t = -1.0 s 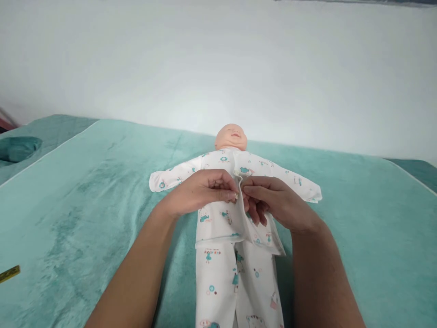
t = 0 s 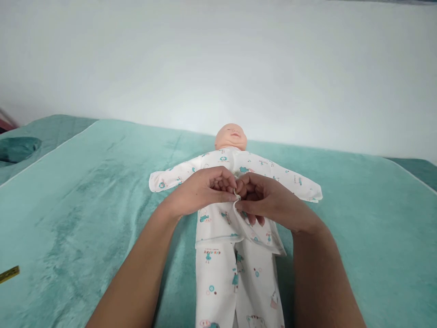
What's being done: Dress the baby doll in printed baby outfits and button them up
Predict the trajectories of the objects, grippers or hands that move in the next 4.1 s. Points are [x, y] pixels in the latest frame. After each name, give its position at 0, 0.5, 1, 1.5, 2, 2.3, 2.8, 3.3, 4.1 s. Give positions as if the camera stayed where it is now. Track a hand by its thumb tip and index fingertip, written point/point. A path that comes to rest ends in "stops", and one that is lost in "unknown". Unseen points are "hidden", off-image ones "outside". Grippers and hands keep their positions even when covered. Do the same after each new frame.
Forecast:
left hand: [239, 198]/[236, 191] [232, 198]/[237, 198] [234, 199]/[235, 197] [232, 199]/[235, 200] [233, 199]/[236, 200] [234, 199]/[235, 200] [238, 197]/[229, 196] [234, 196]/[228, 192] [231, 195]/[223, 188]
right hand: [237, 207]/[239, 199] [239, 197]/[238, 192] [242, 195]/[238, 191] [242, 195]/[236, 191] [240, 195]/[237, 191] [241, 196]/[237, 190] [240, 196]/[236, 190] [237, 196]/[237, 190] [233, 196]/[234, 191]

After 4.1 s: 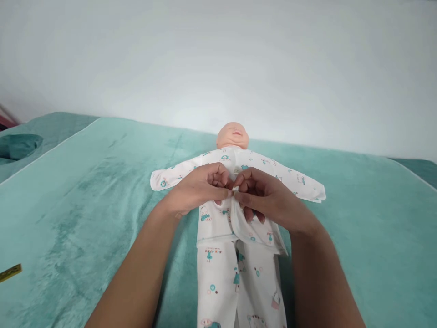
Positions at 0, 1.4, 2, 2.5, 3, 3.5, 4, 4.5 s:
left hand: [233, 195]/[225, 188] [205, 157]/[222, 152] [207, 159]/[227, 153] [216, 165]/[231, 152] [240, 185]/[228, 169] [236, 195]/[233, 167] [237, 197]/[238, 163] [237, 197]/[239, 166]
right hand: [235, 195]/[237, 190] [260, 161]/[250, 161] [254, 163]/[248, 157] [246, 169]/[243, 156] [232, 184]/[234, 170] [232, 193]/[239, 171] stops

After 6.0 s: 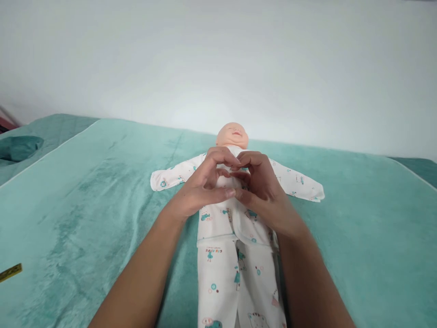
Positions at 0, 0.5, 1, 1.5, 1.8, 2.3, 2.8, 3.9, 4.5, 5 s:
white baby shirt with teal print: [234, 200] [234, 200] [234, 200] [234, 200] [234, 200] [234, 200] [234, 200] [237, 190] [238, 192] [245, 202]
left hand: [235, 194]/[239, 167] [238, 195]/[235, 169] [236, 193]/[234, 164] [236, 192]/[235, 163] [236, 192]/[233, 164] [234, 191]/[233, 165] [233, 190]/[234, 163] [163, 180]/[164, 166] [147, 183]/[148, 165] [210, 244]/[217, 237]
right hand: [234, 191]/[241, 171] [236, 188]/[238, 171] [234, 189]/[238, 169] [234, 188]/[239, 169] [235, 188]/[239, 169] [236, 187]/[240, 168] [234, 189]/[240, 163] [300, 183]/[308, 179] [311, 184]/[309, 184] [267, 256]/[259, 252]

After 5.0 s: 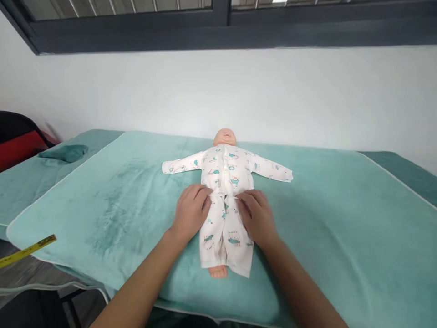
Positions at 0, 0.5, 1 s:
left hand: [206, 197]/[211, 194] [213, 278]/[217, 253] [200, 281]/[211, 279]
right hand: [241, 202]/[237, 200] [234, 279]/[240, 263] [258, 305]/[253, 311]

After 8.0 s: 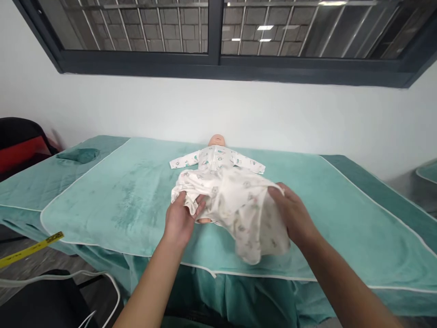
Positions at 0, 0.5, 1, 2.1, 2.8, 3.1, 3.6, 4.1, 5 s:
white baby shirt with teal print: [217, 158] [217, 158] [217, 158] [217, 158] [217, 158] [218, 164] [219, 170] [217, 166] [216, 166]
cream printed baby shirt: [253, 214] [284, 211] [316, 208] [311, 227] [302, 215] stops
cream printed baby pants: [195, 187] [196, 191] [212, 198] [351, 202] hidden hidden hidden hidden hidden
left hand: [185, 192]/[190, 187] [152, 190]/[157, 187] [177, 208]/[173, 195] [297, 214]/[291, 207] [224, 164]/[227, 157] [209, 151]/[215, 147] [210, 150]/[218, 144] [211, 156]/[216, 153] [210, 155]/[216, 153]

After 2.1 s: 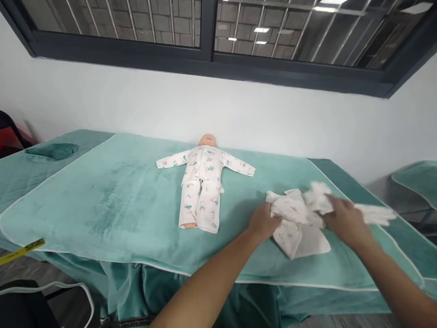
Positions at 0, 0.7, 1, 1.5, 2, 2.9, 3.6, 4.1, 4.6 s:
cream printed baby shirt: [297, 230] [288, 217] [288, 217] [288, 217] [288, 217] [288, 217] hidden hidden hidden
left hand: [283, 218]/[278, 210] [212, 165]/[216, 158] [198, 151]/[204, 146] [200, 150]/[208, 144] [201, 156]/[205, 153] [199, 155]/[205, 153] [208, 158]/[206, 154] unknown
right hand: [324, 209]/[322, 197] [263, 210]/[264, 198] [211, 150]/[214, 152] [209, 145]/[210, 149] [208, 151]/[210, 157] [206, 153]/[207, 157] [210, 158]/[208, 157] unknown

